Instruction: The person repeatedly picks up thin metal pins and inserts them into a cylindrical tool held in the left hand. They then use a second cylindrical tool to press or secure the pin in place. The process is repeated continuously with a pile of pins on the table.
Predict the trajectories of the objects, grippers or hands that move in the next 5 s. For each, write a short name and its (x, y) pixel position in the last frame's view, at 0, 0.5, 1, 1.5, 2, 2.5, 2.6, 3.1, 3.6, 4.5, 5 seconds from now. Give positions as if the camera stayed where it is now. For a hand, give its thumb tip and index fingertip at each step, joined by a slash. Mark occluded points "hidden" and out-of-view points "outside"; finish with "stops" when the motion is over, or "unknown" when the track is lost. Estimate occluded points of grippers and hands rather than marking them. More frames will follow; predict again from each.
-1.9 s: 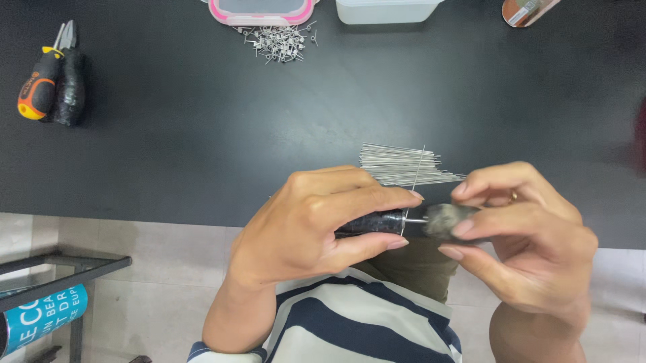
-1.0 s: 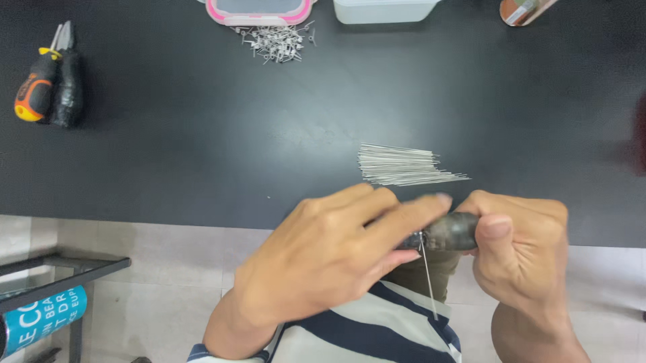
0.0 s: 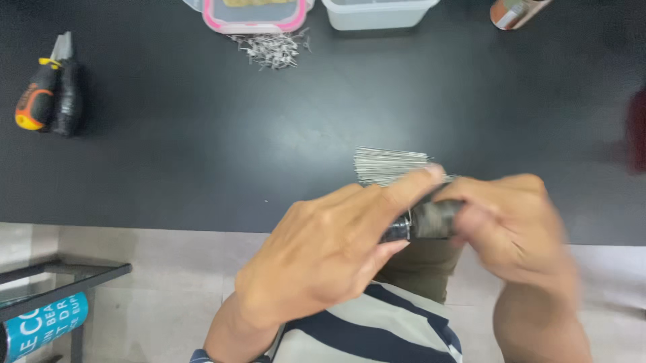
black cylindrical tool with metal rod tip: (395, 229) (397, 228) (385, 229) (356, 216) (327, 194) (274, 162) (281, 168) (343, 235) (365, 258) (370, 236) (375, 223)
worn gray-brown cylindrical tool with hole: (438, 219) (439, 213) (442, 218) (500, 170) (486, 181) (479, 186) (485, 186) (562, 201) (512, 216) (466, 200) (465, 225)
thin metal pin: (410, 224) (406, 225) (406, 225) (389, 212) (353, 188) hidden hidden hidden hidden hidden hidden
thin metal pin: hidden hidden hidden hidden hidden hidden hidden (458, 226) (418, 259) (413, 209) (416, 183)
left hand: (399, 241)/(430, 178) (394, 240)/(418, 202) (398, 246)/(411, 160) (383, 225)/(390, 188) (346, 201)/(348, 181) (296, 169)/(275, 84) (307, 178)/(292, 96) (368, 257)/(397, 222) (390, 289)/(428, 243) (400, 264)/(414, 213) (406, 242)/(411, 202)
right hand: (466, 210)/(434, 219) (479, 198)/(427, 205) (442, 246)/(447, 203) (458, 154)/(470, 146) (445, 166)/(448, 159) (427, 170)/(430, 169) (435, 166)/(433, 170) (485, 204)/(493, 196) (452, 226)/(446, 223) (482, 210)/(476, 190) (444, 245)/(475, 219)

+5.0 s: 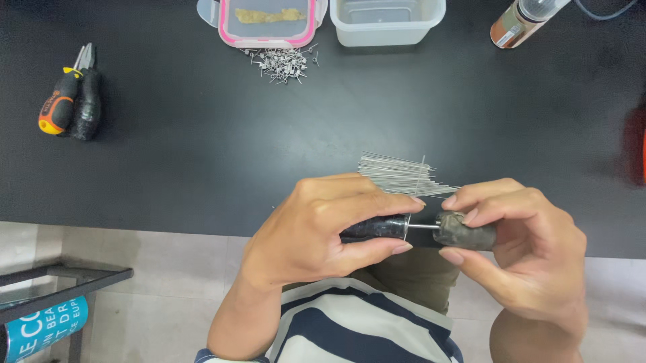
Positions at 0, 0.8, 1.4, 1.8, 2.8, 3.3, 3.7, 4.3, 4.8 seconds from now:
black cylindrical tool with metal rod tip: (378, 227) (382, 227) (386, 233) (386, 232) (410, 249) (413, 241) (405, 239) (393, 234) (376, 230)
worn gray-brown cylindrical tool with hole: (464, 231) (452, 227) (455, 232) (452, 232) (453, 245) (451, 231) (445, 226) (437, 229) (461, 225)
thin metal pin: (417, 189) (416, 188) (417, 190) (415, 190) (432, 274) (422, 240) (414, 238) (409, 237) (401, 229)
left hand: (408, 245)/(412, 207) (410, 241)/(413, 206) (415, 254)/(414, 208) (412, 242)/(414, 209) (411, 254)/(429, 218) (410, 245)/(452, 197) (398, 247)/(431, 209) (399, 249)/(398, 219) (397, 257)/(412, 177)
right hand: (444, 250)/(474, 225) (443, 242)/(460, 223) (444, 248)/(467, 223) (443, 244)/(463, 230) (446, 277)/(454, 223) (487, 224)/(471, 252) (481, 199)/(487, 239) (428, 243)/(420, 218) (452, 244)/(459, 207)

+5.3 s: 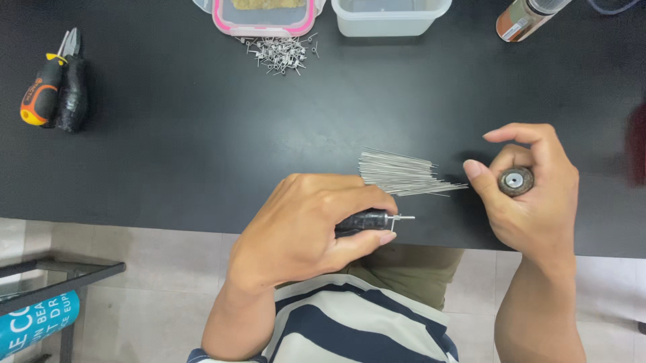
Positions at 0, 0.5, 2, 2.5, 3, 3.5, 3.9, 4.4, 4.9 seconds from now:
black cylindrical tool with metal rod tip: (363, 221) (307, 173) (267, 171) (255, 172) (391, 225) (377, 204) (289, 177) (305, 177) (336, 230)
worn gray-brown cylindrical tool with hole: (515, 182) (523, 181) (445, 191) (504, 192) (447, 222) (452, 220) (466, 196) (469, 196) (540, 207)
thin metal pin: (394, 221) (331, 166) hidden hidden hidden hidden hidden hidden hidden
left hand: (387, 231)/(386, 212) (327, 182)/(331, 161) (288, 168)/(286, 135) (272, 168)/(277, 169) (414, 234)/(414, 216) (399, 209)/(403, 202) (305, 173)/(315, 168) (333, 178)/(329, 154) (360, 251)/(383, 210)
right hand: (472, 159)/(493, 143) (489, 157)/(492, 148) (401, 184)/(413, 178) (464, 162)/(468, 150) (417, 209)/(451, 133) (432, 205)/(433, 145) (416, 220)/(429, 157) (427, 179)/(424, 180) (465, 203)/(472, 205)

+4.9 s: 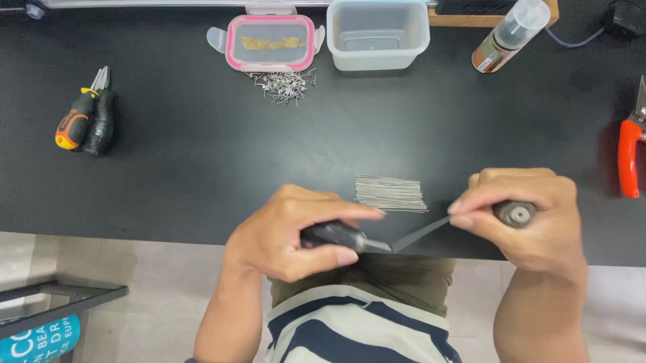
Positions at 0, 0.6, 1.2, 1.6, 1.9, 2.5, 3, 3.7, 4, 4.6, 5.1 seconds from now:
black cylindrical tool with metal rod tip: (334, 236) (355, 264) (366, 234) (371, 237) (375, 238) (403, 251) (405, 247) (389, 236) (391, 238) (365, 236) (348, 223)
worn gray-brown cylindrical tool with hole: (515, 213) (487, 225) (449, 239) (437, 234) (435, 238) (445, 246) (441, 237) (428, 226) (431, 232) (475, 195) (467, 201)
thin metal pin: (422, 233) (404, 263) (401, 196) (398, 199) (398, 204) (424, 270) (412, 246) (407, 244) (405, 241) (388, 232) (374, 218)
left hand: (356, 254)/(376, 217) (380, 289)/(408, 258) (392, 252)/(397, 213) (395, 252)/(399, 215) (397, 254)/(402, 215) (409, 259)/(429, 214) (398, 246)/(441, 205) (391, 247)/(414, 197) (393, 250)/(394, 224) (388, 256)/(394, 182) (364, 231)/(368, 212)
right hand: (450, 212)/(456, 213) (430, 231)/(432, 235) (445, 257)/(465, 219) (431, 252)/(444, 238) (430, 252)/(454, 227) (443, 266)/(444, 232) (473, 213)/(472, 253) (443, 231)/(434, 231) (427, 247)/(424, 219) (453, 208)/(485, 171) (431, 187)/(438, 186)

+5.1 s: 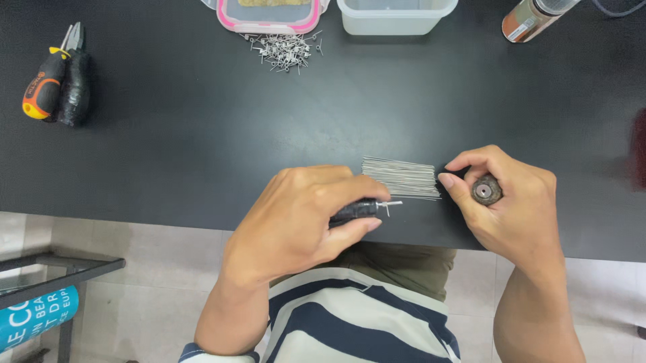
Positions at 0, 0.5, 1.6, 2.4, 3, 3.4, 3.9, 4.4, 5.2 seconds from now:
black cylindrical tool with metal rod tip: (355, 211) (264, 147) (324, 198) (371, 259) (376, 231) (383, 222) (391, 227) (418, 241) (412, 231)
worn gray-brown cylindrical tool with hole: (487, 190) (471, 197) (496, 189) (510, 214) (471, 202) (466, 226) (448, 227) (455, 233) (453, 217)
thin metal pin: hidden hidden hidden (423, 256) (417, 212) (420, 186) (416, 227) (427, 239) (421, 227)
left hand: (373, 220)/(379, 200) (281, 154)/(262, 71) (352, 217)/(367, 177) (393, 286)/(428, 254) (404, 257)/(421, 213) (409, 243)/(418, 202) (413, 247)/(418, 208) (413, 243)/(461, 192) (402, 237)/(434, 204)
right hand: (446, 173)/(455, 172) (419, 203)/(433, 161) (443, 175)/(444, 182) (451, 225)/(448, 224) (495, 205)/(489, 187) (450, 246)/(482, 219) (438, 251)/(466, 218) (496, 211)/(475, 253) (498, 198)/(446, 220)

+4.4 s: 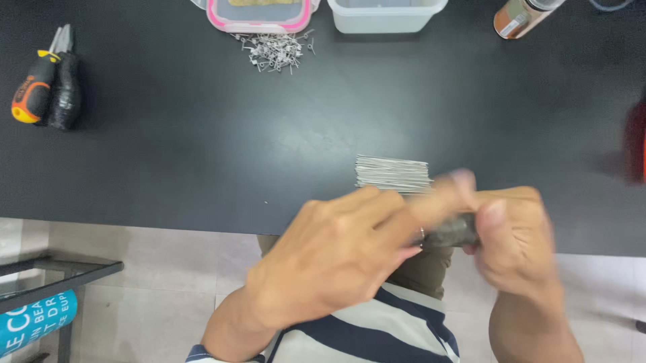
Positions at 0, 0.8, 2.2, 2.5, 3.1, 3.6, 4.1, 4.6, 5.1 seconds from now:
black cylindrical tool with metal rod tip: (413, 239) (407, 229) (338, 193) (261, 116) (344, 14) (286, 7) (122, 101) (134, 82) (115, 93)
worn gray-brown cylindrical tool with hole: (450, 231) (448, 215) (511, 182) (508, 183) (505, 185) (506, 186) (502, 186) (501, 187) (493, 192)
translucent plastic tub: (386, 13) (386, 13) (386, 13) (386, 13) outside outside (154, 45) (150, 25) (152, 24)
thin metal pin: (422, 237) (416, 225) (363, 188) (276, 106) hidden hidden hidden hidden hidden
left hand: (408, 241)/(456, 189) (398, 236)/(429, 202) (359, 202)/(359, 179) (273, 125)/(278, 94) (356, 53)/(345, 6) (320, 22)/(301, 2) (153, 90)/(128, 97) (160, 78)/(133, 81) (159, 78)/(121, 77)
right hand: (490, 209)/(471, 251) (492, 195)/(442, 218) (466, 167)/(485, 158) (464, 168)/(475, 163) (461, 172)/(471, 176) (462, 173)/(472, 179) (459, 173)/(469, 179) (460, 173)/(468, 178) (445, 178)/(447, 168)

